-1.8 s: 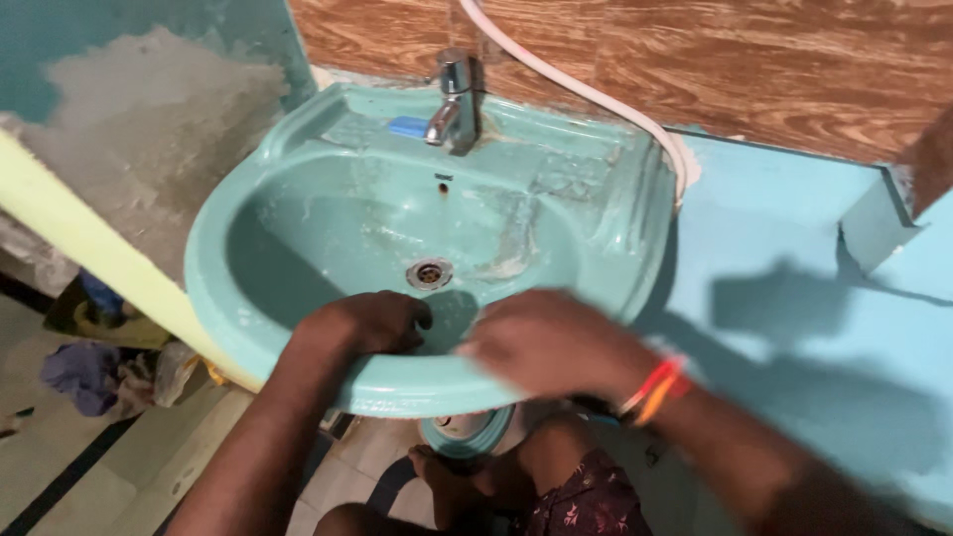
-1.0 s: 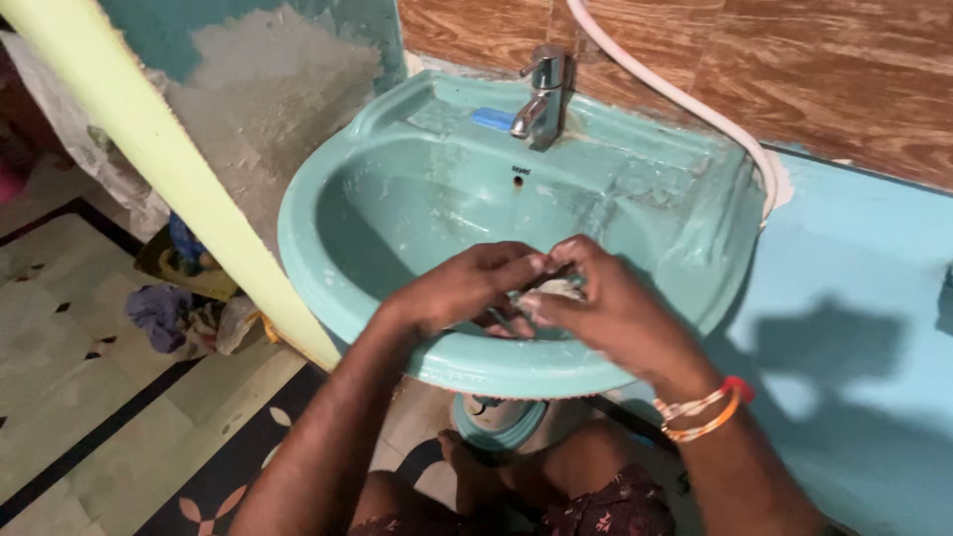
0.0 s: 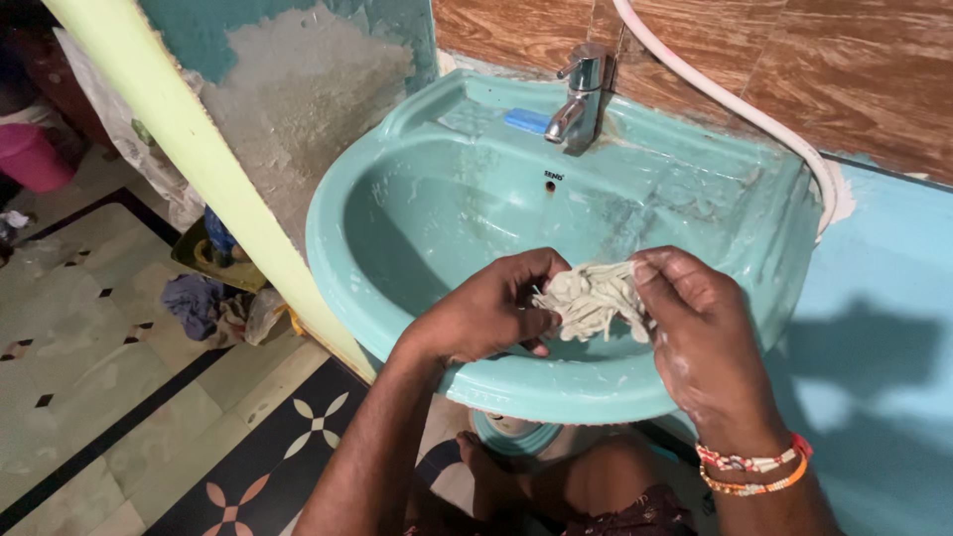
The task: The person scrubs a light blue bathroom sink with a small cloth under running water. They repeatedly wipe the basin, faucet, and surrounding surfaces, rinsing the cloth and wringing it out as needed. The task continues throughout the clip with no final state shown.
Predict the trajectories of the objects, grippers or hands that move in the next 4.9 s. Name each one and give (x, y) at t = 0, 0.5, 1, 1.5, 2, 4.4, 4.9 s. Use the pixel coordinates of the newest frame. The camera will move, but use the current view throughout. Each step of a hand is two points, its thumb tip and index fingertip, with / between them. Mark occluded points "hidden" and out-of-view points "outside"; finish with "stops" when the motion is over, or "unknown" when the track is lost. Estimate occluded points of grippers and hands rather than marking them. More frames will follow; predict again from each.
small off-white cloth: (594, 299) (591, 301) (617, 289) (725, 362) (692, 331) (357, 181) (361, 244)
left hand: (560, 325)/(576, 299) (563, 282)/(563, 305) (582, 285)/(586, 278) (714, 328)/(681, 332) (731, 362)/(696, 305) (342, 189)/(339, 165) (344, 243)/(330, 213)
right hand: (639, 273)/(626, 266) (575, 317)/(598, 265) (668, 285)/(650, 276) (759, 268)/(734, 263) (721, 207)/(697, 203) unknown

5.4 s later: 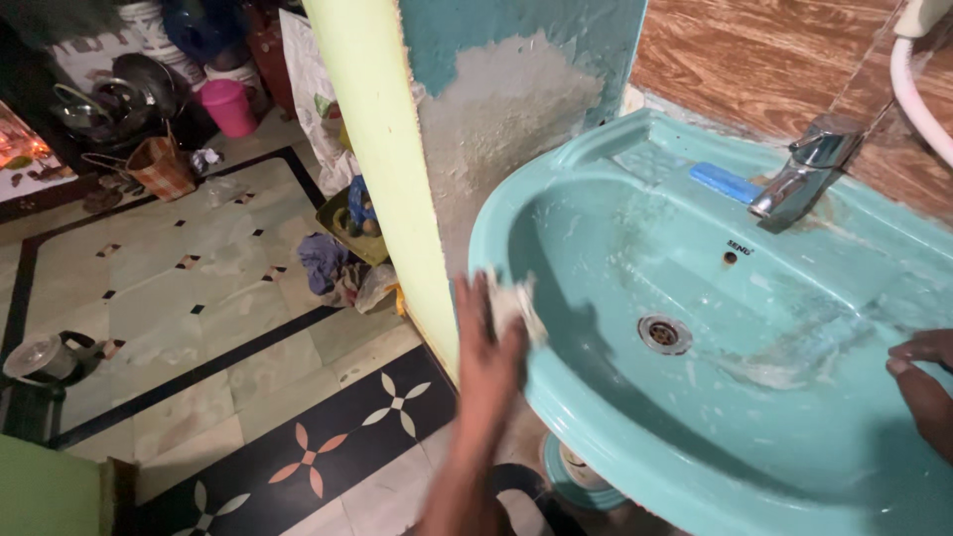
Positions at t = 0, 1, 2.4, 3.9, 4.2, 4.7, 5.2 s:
small off-white cloth: (512, 307) (748, 516) (703, 512) outside outside outside outside
left hand: (515, 326)/(463, 277) outside/(807, 525) (644, 394)/(645, 357) (660, 411)/(650, 375) (662, 419)/(655, 385) (664, 424)/(657, 390) (669, 416)/(664, 388)
right hand: (899, 362)/(911, 369) (916, 380)/(919, 368) (706, 534)/(722, 510) outside outside outside outside

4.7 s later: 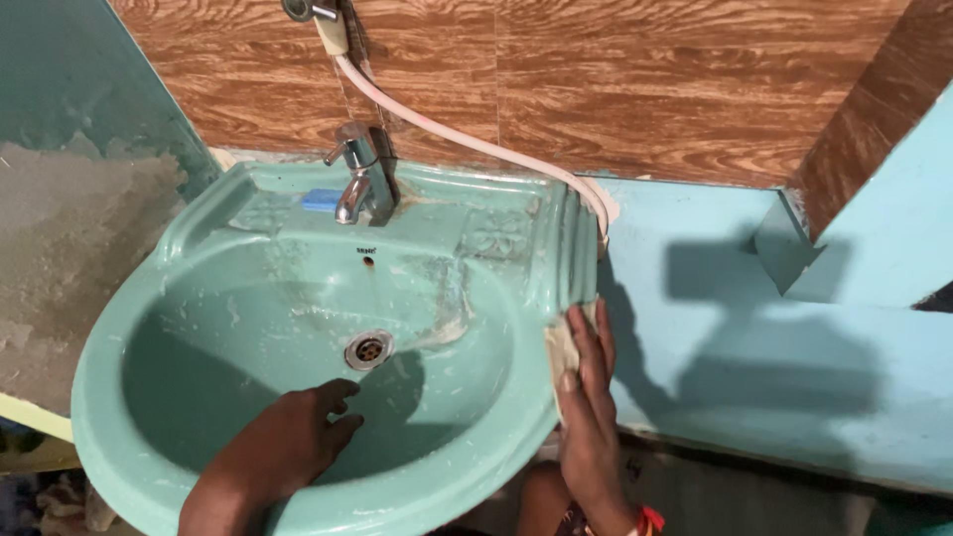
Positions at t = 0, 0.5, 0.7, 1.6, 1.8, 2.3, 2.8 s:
small off-white cloth: (566, 345) (593, 320) (513, 458) (540, 258) (536, 254) (475, 348) (395, 472)
left hand: (362, 419)/(355, 391) (359, 411)/(358, 386) (362, 409)/(358, 386) (369, 408)/(367, 380) (369, 406)/(369, 381) (370, 405)/(371, 376) (360, 399)/(366, 375)
right hand: (575, 366)/(575, 308) (602, 352)/(603, 301) (516, 468)/(559, 398) (540, 252)/(519, 249) (537, 307)/(512, 301) (517, 317)/(502, 311) outside/(340, 532)

